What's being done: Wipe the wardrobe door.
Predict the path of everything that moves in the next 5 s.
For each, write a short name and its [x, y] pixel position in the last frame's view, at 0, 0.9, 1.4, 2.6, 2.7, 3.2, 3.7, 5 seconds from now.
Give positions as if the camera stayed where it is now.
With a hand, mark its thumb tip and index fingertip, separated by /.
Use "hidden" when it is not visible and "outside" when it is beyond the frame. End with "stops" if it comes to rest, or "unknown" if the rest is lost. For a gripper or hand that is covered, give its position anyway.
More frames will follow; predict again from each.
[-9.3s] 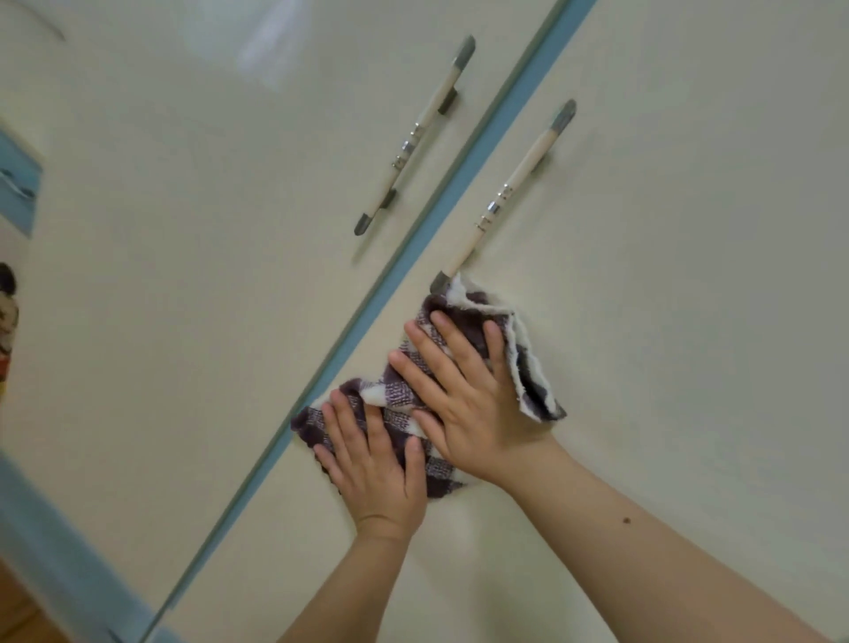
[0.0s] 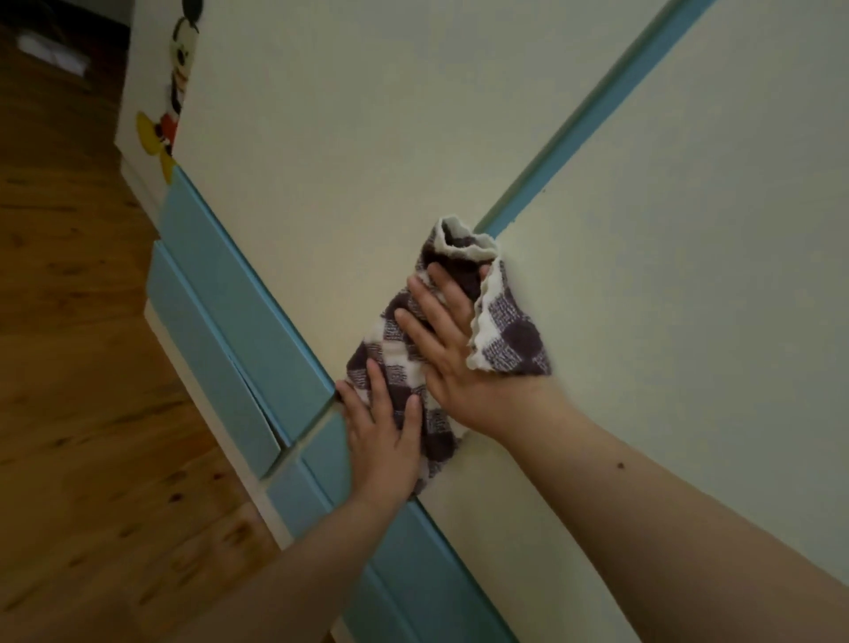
purple and white checkered rag: [427, 351] [606, 566] outside outside outside [739, 580] [611, 587] outside
left hand: [418, 390]/[371, 355] [573, 613]/[515, 536] outside/[610, 640] [779, 528]/[797, 414] [821, 484]/[829, 350] [675, 525]/[740, 457] [554, 534]/[599, 481] outside
right hand: [424, 349]/[407, 302] [604, 576]/[594, 510] outside/[721, 642] outside outside [734, 571]/[843, 554] [608, 592]/[679, 568] outside

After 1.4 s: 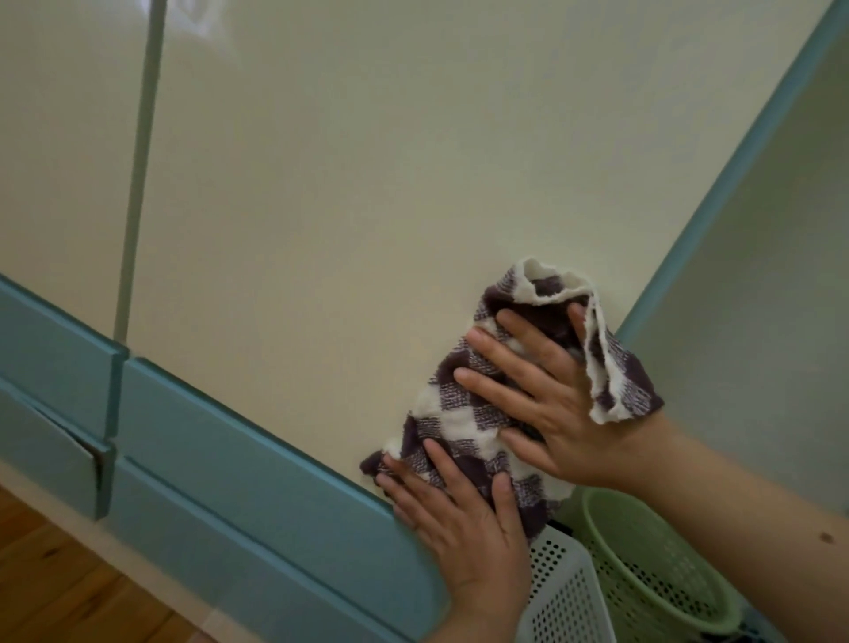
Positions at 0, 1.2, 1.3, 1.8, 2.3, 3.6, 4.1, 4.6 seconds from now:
purple and white checkered rag: [504, 404] [466, 201] [469, 144] [426, 276] [373, 359] outside outside outside
left hand: [490, 464]/[422, 431] [423, 216]/[383, 119] [417, 159]/[379, 67] [379, 267]/[380, 179] [329, 352]/[333, 278] outside outside outside
right hand: [496, 414]/[460, 352] [475, 189]/[487, 103] [472, 127]/[492, 36] [432, 280]/[472, 216] [375, 366]/[405, 307] outside outside unknown

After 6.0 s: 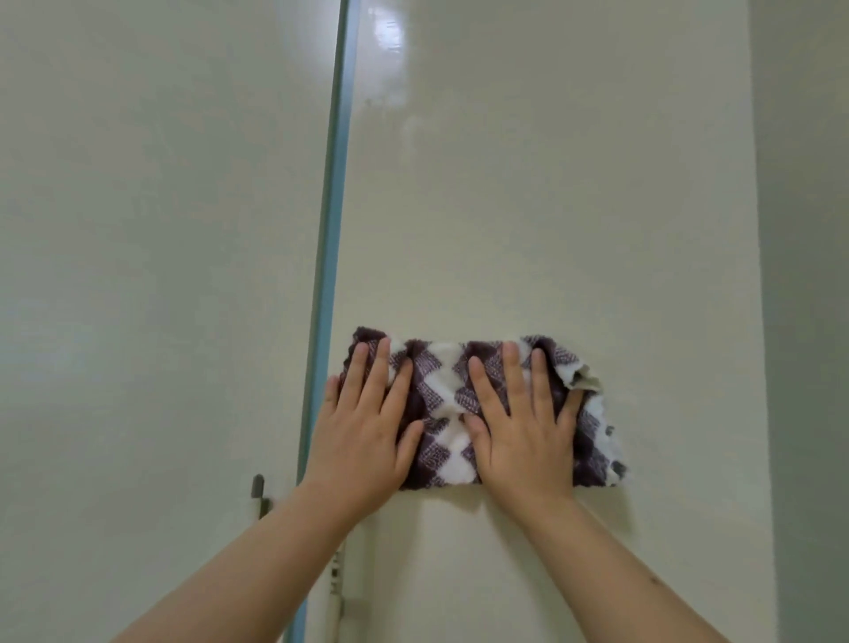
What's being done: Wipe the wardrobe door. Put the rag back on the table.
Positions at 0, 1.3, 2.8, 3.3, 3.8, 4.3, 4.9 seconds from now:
purple and white checkered rag: [471, 411] [492, 523] outside [26, 600] outside outside outside
left hand: [420, 414]/[396, 364] [490, 439]/[486, 443] [6, 531]/outside outside outside outside outside
right hand: [470, 400]/[479, 356] [524, 482]/[494, 431] [184, 568]/[207, 496] [150, 488]/[153, 460] [75, 423]/[73, 432] outside outside

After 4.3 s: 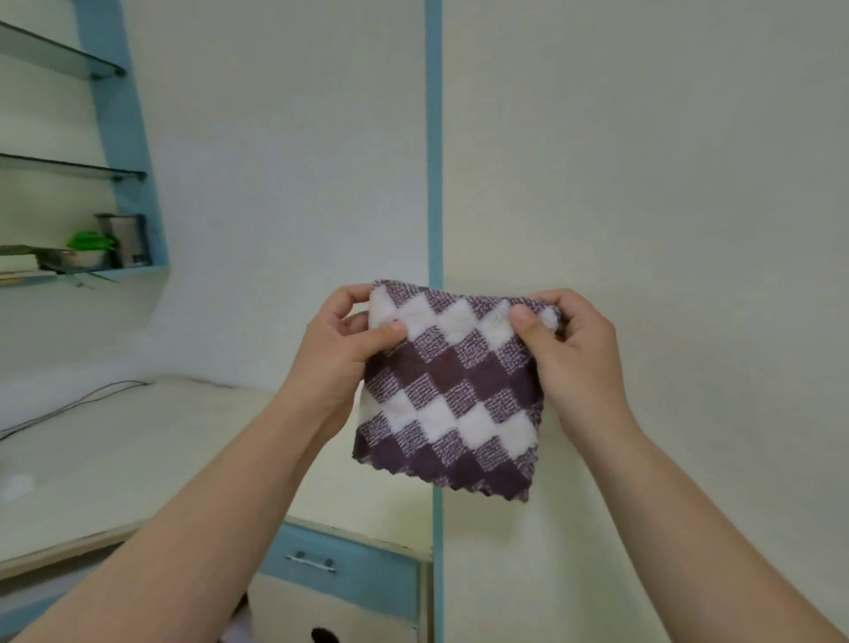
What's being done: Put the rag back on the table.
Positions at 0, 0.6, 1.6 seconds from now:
purple and white checkered rag: [454, 387] [327, 440] [380, 489]
left hand: [403, 326]/[392, 300] [307, 400]/[307, 398] [369, 455]/[367, 456]
right hand: [511, 307]/[515, 313] [361, 396]/[366, 397] [413, 453]/[411, 454]

